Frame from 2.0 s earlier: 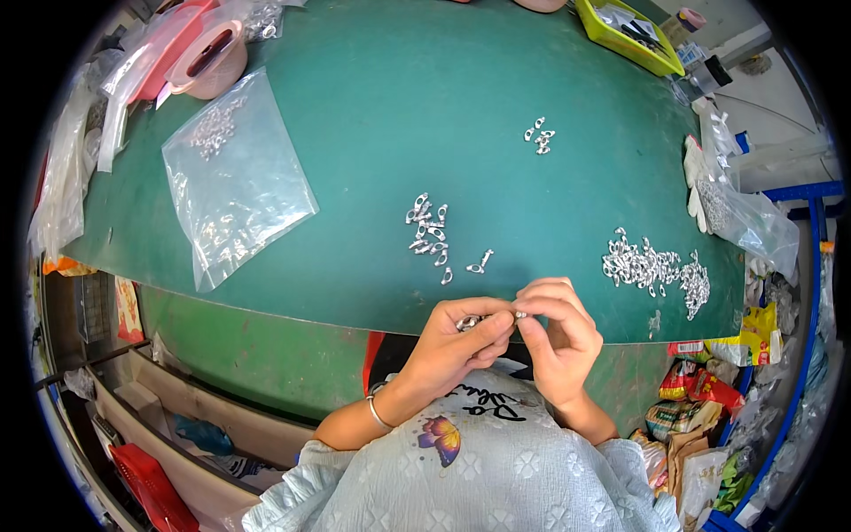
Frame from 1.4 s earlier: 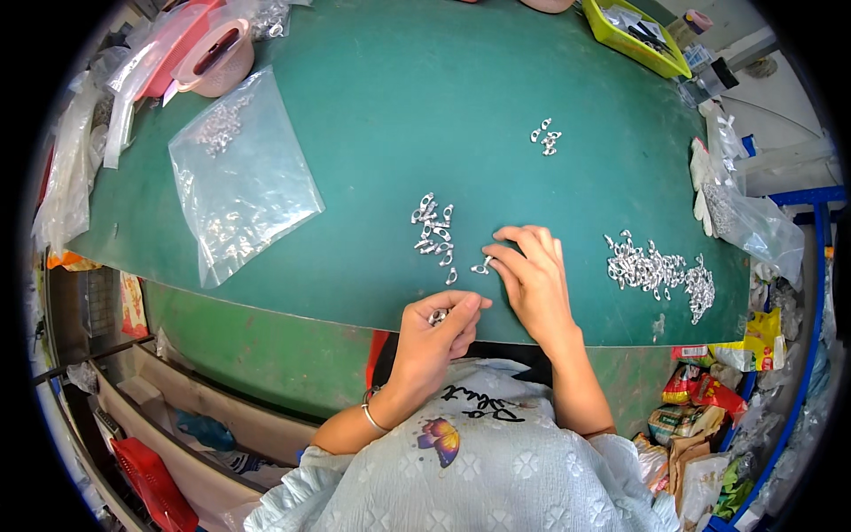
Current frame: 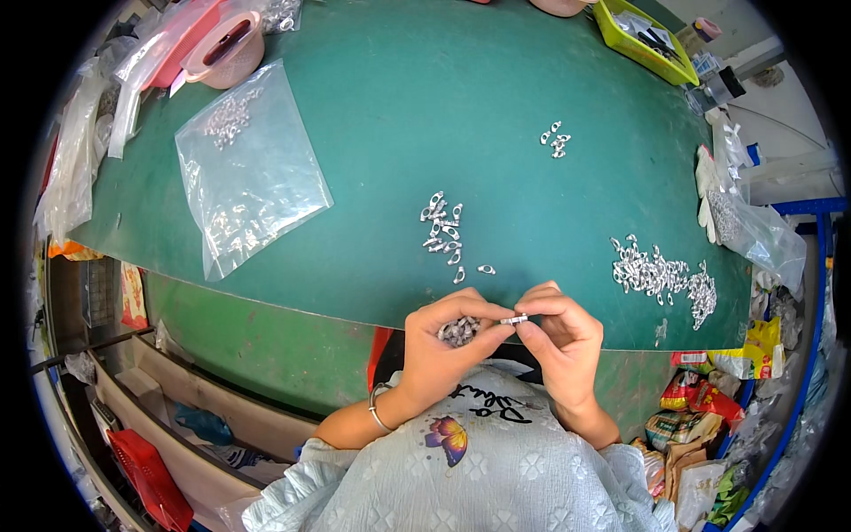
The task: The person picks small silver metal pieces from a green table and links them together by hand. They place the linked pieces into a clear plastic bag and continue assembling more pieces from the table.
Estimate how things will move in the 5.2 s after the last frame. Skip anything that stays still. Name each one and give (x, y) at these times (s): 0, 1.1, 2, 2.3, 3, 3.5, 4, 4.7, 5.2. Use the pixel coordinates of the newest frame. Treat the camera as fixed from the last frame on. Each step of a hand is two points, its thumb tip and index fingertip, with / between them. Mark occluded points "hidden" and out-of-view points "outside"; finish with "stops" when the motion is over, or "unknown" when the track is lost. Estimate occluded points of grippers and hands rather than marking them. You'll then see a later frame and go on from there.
handful of silver clasps: (457, 331) (473, 328) (450, 316) (459, 327) (477, 343) (464, 331) (464, 334) (464, 332) (444, 323)
silver lobster clasp: (487, 270) (487, 270) (504, 308) (508, 283) (501, 274) stops
silver lobster clasp: hidden hidden hidden hidden (491, 324) (511, 340) (507, 344) (509, 342) hidden
left hand: (505, 329)/(507, 313) (500, 328)/(521, 326) (475, 299)/(490, 296) (444, 281)/(490, 289) (477, 297)/(504, 298) (493, 324)/(510, 330) (494, 328)/(511, 333) (493, 330)/(507, 331) (445, 282)/(462, 301)
right hand: (513, 328)/(517, 308) (503, 342)/(520, 328) (503, 315)/(502, 298) (510, 291)/(512, 278) (495, 331)/(498, 313) (500, 349)/(514, 326) (500, 356)/(509, 335) (500, 351)/(512, 333) (517, 290)/(524, 266)

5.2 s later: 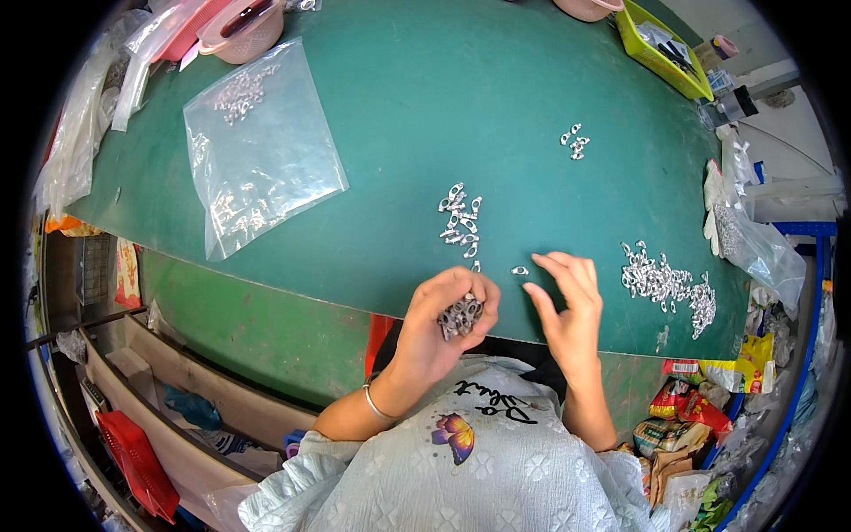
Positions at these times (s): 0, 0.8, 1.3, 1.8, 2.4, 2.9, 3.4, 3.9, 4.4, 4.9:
handful of silver clasps: (460, 317) (470, 325) (421, 309) (428, 316) (423, 302) (435, 302) (487, 336) (475, 327) (458, 315) (491, 328)
small pile of silver clasps: (460, 219) (460, 219) (460, 219) (459, 223) (525, 253) (533, 263) stops
silver lobster clasp: (520, 271) (524, 318) hidden hidden hidden hidden hidden hidden hidden hidden
silver lobster clasp: hidden hidden hidden hidden hidden (545, 243) (540, 322) (581, 284) hidden hidden
left hand: (464, 275)/(480, 295) (514, 328)/(520, 309) (423, 272)/(446, 268) (431, 272)/(455, 279) (455, 283)/(466, 278) (468, 287)/(478, 280) (533, 335)/(539, 310) (517, 322)/(522, 300) (496, 305)/(498, 297) (534, 327)/(538, 305)
right hand: (530, 287)/(539, 264) (519, 327)/(525, 312) (614, 277)/(625, 265) (457, 263)/(454, 217) (526, 261)/(531, 238) (540, 249)/(548, 242) (545, 319)/(551, 311) (587, 292)/(591, 279) (568, 266)/(571, 255) (552, 314)/(555, 307)

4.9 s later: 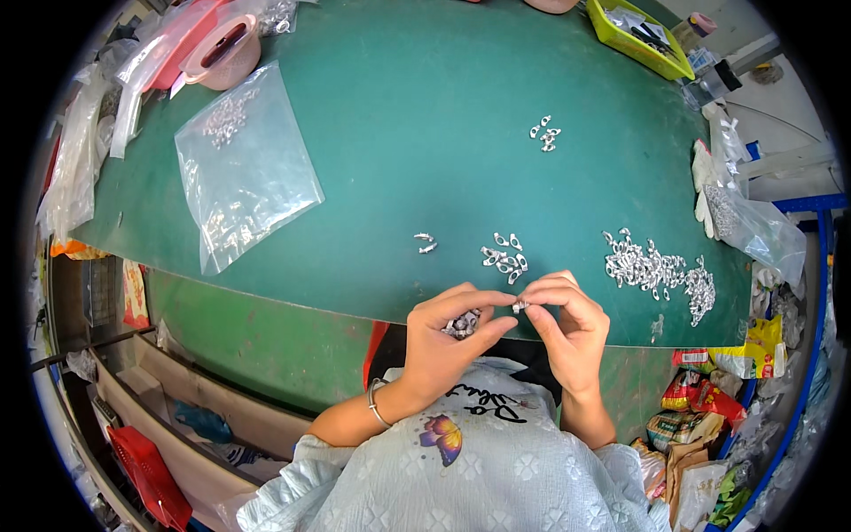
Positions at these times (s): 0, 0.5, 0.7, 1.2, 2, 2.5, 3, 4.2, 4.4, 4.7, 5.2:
silver lobster clasp: (519, 306) (524, 320) (521, 326) (484, 297) hidden hidden hidden hidden hidden hidden hidden
left hand: (506, 320)/(508, 299) (503, 326)/(511, 315) (508, 330)/(517, 322) (468, 287)/(486, 296) (512, 323)/(515, 306) (504, 320)/(522, 328) (498, 304)/(520, 310) (505, 332)/(512, 309) (506, 335)/(513, 315) (507, 336)/(513, 317) (509, 340)/(516, 321)
right hand: (525, 307)/(527, 300) (521, 328)/(533, 315) (515, 333)/(529, 318) (542, 280)/(545, 262) (521, 326)/(527, 308) (511, 333)/(525, 317) (531, 316)/(543, 305) (528, 319)/(509, 314) (524, 321)/(505, 319) (524, 324)/(502, 327) (522, 330)/(504, 330)

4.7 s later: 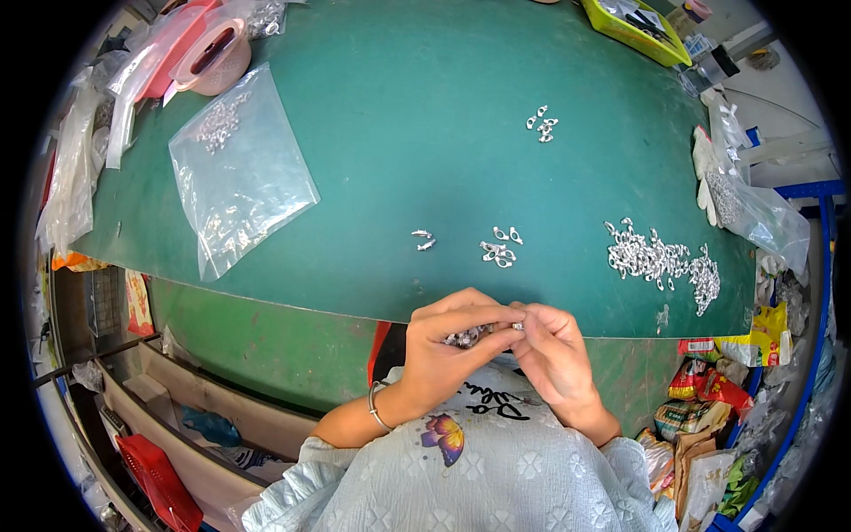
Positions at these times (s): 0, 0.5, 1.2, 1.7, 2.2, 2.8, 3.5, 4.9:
handful of silver clasps: (465, 336) (467, 335) (434, 310) (438, 309) (458, 327) (466, 323) (454, 309) (440, 303)
silver lobster clasp: (516, 235) (516, 235) (516, 235) (511, 270) (512, 314) (512, 324) (585, 287) hidden
left hand: (509, 333)/(515, 314) (511, 337)/(518, 318) (471, 301)/(475, 293) (475, 302)/(478, 287) (500, 328)/(504, 309) (505, 323)/(515, 315) (491, 303)/(503, 289) (472, 290)/(485, 282)
right hand: (526, 320)/(504, 324) (525, 326)/(506, 327) (616, 259)/(622, 248) (517, 282)/(517, 267) (512, 324)/(519, 305) (503, 340)/(515, 320) (576, 298)/(582, 283) (551, 262)/(553, 245)

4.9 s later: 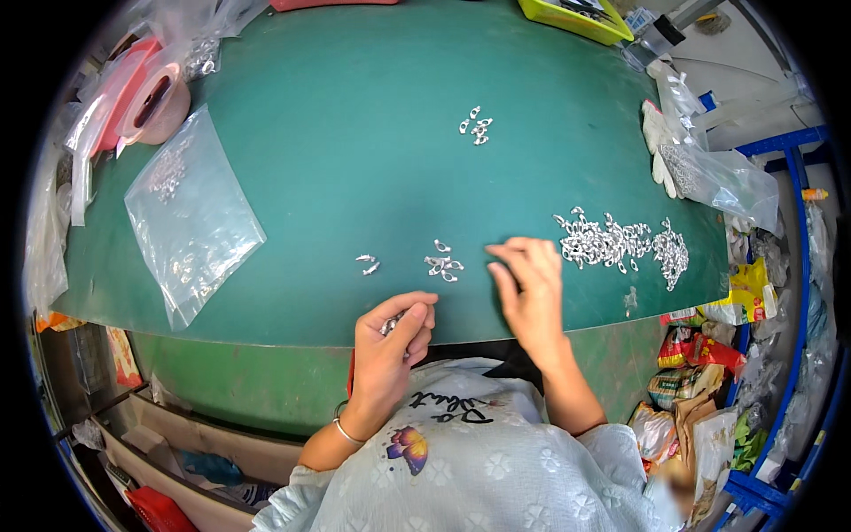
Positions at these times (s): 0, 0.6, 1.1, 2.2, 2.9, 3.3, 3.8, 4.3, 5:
handful of silver clasps: (392, 325) (408, 324) (428, 338) (434, 347) (412, 336) (417, 335) (418, 340) (407, 330) (415, 327)
silver lobster clasp: hidden (565, 269) (482, 338) (480, 355) hidden hidden hidden hidden hidden
silver lobster clasp: hidden hidden hidden hidden (468, 262) (464, 317) (465, 323) hidden hidden
left hand: (421, 307)/(434, 297) (439, 314)/(449, 302) (460, 325)/(477, 333) (460, 333)/(481, 350) (424, 307)/(446, 305) (457, 327)/(460, 305) (458, 332)/(460, 312) (400, 296)/(435, 303) (454, 318)/(454, 298)
right hand: (502, 265)/(500, 249) (563, 278)/(571, 269) (474, 344)/(483, 322) (471, 363)/(477, 342) (479, 270)/(481, 259) (468, 327)/(465, 312) (476, 326)/(475, 310) (486, 270)/(484, 253) (467, 317)/(465, 302)

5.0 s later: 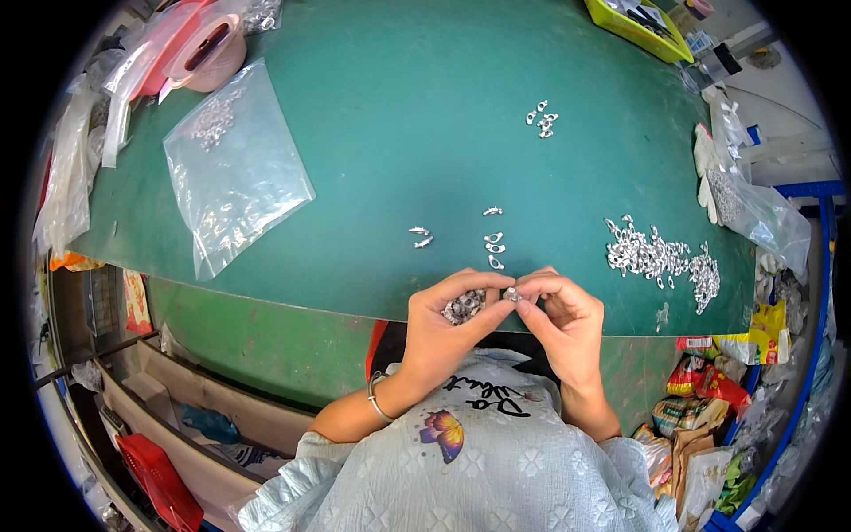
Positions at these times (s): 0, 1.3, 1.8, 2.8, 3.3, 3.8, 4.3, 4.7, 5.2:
handful of silver clasps: (463, 307) (467, 317) (470, 316) (468, 319) (438, 300) (456, 313) (462, 312) (456, 311) (453, 315)
silver lobster clasp: (512, 294) (514, 320) (518, 320) (513, 324) hidden hidden hidden hidden hidden
silver lobster clasp: (496, 262) (496, 262) (496, 262) (496, 262) (496, 262) (512, 301) (509, 318) (509, 314) hidden
left hand: (503, 304)/(507, 283) (501, 313)/(522, 307) (504, 313)/(522, 312) (503, 314)/(523, 311) (439, 267)/(462, 265) (498, 308)/(502, 298) (496, 311)/(510, 309) (491, 308)/(507, 303) (460, 277)/(473, 287)
right hand: (515, 305)/(517, 289) (506, 333)/(515, 316) (506, 335)/(519, 315) (503, 335)/(514, 317) (500, 280)/(509, 259) (507, 312)/(516, 294) (501, 330)/(512, 313) (501, 326)/(512, 308) (504, 258)/(506, 245)

